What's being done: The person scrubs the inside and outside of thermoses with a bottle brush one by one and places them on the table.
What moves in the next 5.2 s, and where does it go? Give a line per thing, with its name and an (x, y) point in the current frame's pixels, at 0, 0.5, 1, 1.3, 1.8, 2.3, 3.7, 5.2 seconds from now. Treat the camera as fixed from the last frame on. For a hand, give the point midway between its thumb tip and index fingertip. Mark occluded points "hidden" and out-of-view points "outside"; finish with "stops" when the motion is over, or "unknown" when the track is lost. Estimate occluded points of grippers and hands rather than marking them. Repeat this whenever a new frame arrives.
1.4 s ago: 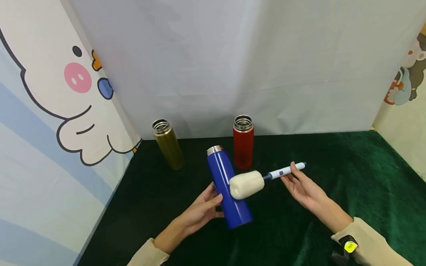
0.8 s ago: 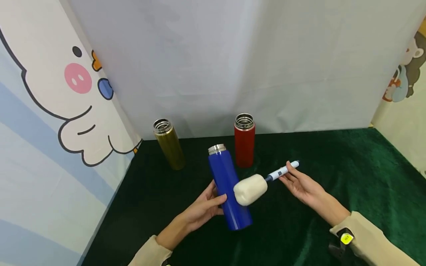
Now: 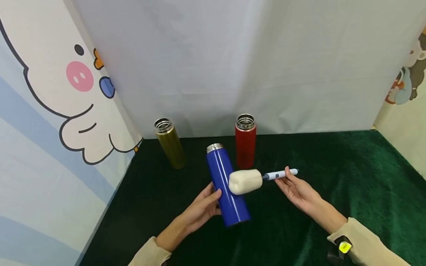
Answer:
blue thermos: (226, 185) (225, 183) (234, 198) (234, 195) (226, 178) (233, 186) stops
sponge bottle brush with light blue handle: (264, 177) (272, 195) (260, 158) (264, 158) (272, 193) (264, 171) (270, 169) (262, 158)
left hand: (220, 179) (219, 179) (227, 189) (226, 187) (218, 175) (225, 179) stops
right hand: (279, 166) (280, 169) (278, 150) (282, 157) (284, 170) (279, 158) (288, 157) (282, 155)

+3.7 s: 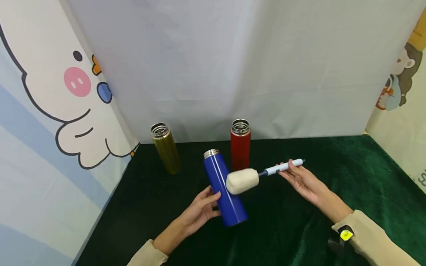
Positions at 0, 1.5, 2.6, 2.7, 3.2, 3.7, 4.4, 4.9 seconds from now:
blue thermos: (224, 188) (226, 189) (226, 194) (225, 193) (219, 183) (223, 186) (226, 190) (220, 178)
sponge bottle brush with light blue handle: (265, 173) (257, 161) (256, 157) (258, 161) (270, 193) (260, 177) (255, 152) (257, 174)
left hand: (218, 183) (219, 184) (219, 187) (218, 186) (212, 178) (216, 182) (219, 184) (213, 175)
right hand: (283, 160) (277, 159) (275, 157) (276, 160) (279, 173) (274, 162) (274, 154) (275, 165)

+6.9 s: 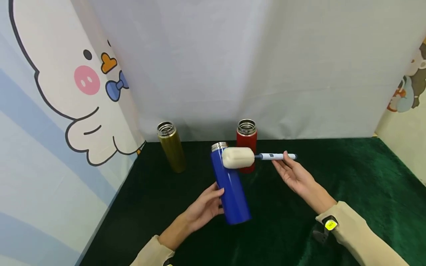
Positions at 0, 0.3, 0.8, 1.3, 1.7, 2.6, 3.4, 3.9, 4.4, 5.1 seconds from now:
blue thermos: (229, 183) (225, 181) (218, 175) (220, 176) (216, 181) (228, 177) (206, 148) stops
red thermos: (246, 145) (246, 145) (246, 145) (246, 145) (246, 145) (246, 145) (246, 145) (246, 145) (246, 145) (239, 157)
sponge bottle brush with light blue handle: (260, 157) (258, 155) (278, 183) (269, 193) (278, 188) (272, 199) (294, 188) (304, 184) (324, 184) (331, 192)
left hand: (224, 180) (219, 178) (213, 174) (215, 174) (211, 177) (222, 174) (204, 151) (202, 158) (230, 160) (235, 158)
right hand: (278, 152) (278, 154) (292, 166) (284, 163) (291, 162) (288, 169) (307, 176) (320, 176) (336, 175) (341, 176)

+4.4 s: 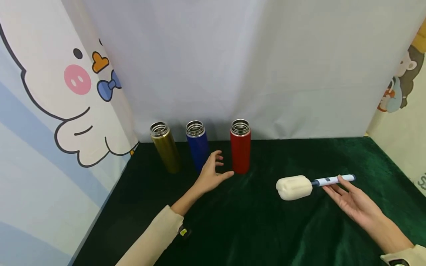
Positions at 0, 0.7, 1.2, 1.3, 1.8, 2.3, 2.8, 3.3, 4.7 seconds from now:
red thermos: (240, 146) (233, 157) (227, 180) (228, 180) (227, 183) (227, 184) (227, 183) (232, 181) (227, 189)
sponge bottle brush with light blue handle: (316, 183) (323, 191) (292, 156) (288, 142) (256, 109) (237, 113) (223, 140) (240, 167) (280, 168)
left hand: (224, 160) (229, 158) (225, 178) (225, 178) (225, 180) (224, 180) (225, 181) (227, 185) (217, 189)
right hand: (329, 174) (333, 175) (310, 142) (307, 128) (263, 76) (233, 91) (215, 121) (239, 154) (296, 155)

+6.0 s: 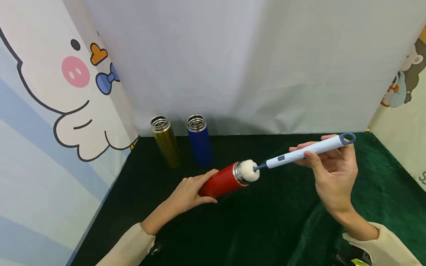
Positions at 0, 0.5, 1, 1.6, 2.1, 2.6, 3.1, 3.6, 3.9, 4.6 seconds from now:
sponge bottle brush with light blue handle: (286, 159) (276, 166) (251, 176) (298, 153) (285, 153) (275, 155) (250, 176) (292, 157) (339, 145) (310, 148)
right hand: (303, 143) (291, 149) (257, 167) (312, 136) (301, 140) (285, 143) (253, 168) (308, 140) (373, 125) (331, 133)

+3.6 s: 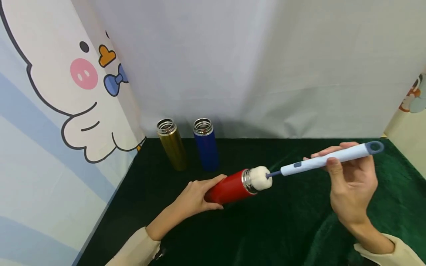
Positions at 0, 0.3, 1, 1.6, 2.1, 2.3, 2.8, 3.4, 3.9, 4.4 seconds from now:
red thermos: (232, 188) (230, 183) (233, 187) (235, 186) (237, 189) (235, 187) (239, 182) (240, 183) (243, 179) (248, 185)
sponge bottle brush with light blue handle: (304, 166) (357, 155) (324, 157) (320, 171) (317, 157) (324, 161) (333, 175) (296, 158) (287, 184) (286, 195)
left hand: (222, 188) (218, 186) (220, 188) (223, 188) (223, 189) (222, 188) (226, 187) (236, 185) (238, 182) (242, 187)
right hand: (322, 148) (396, 134) (347, 141) (344, 148) (340, 144) (344, 146) (357, 156) (323, 157) (307, 174) (301, 176)

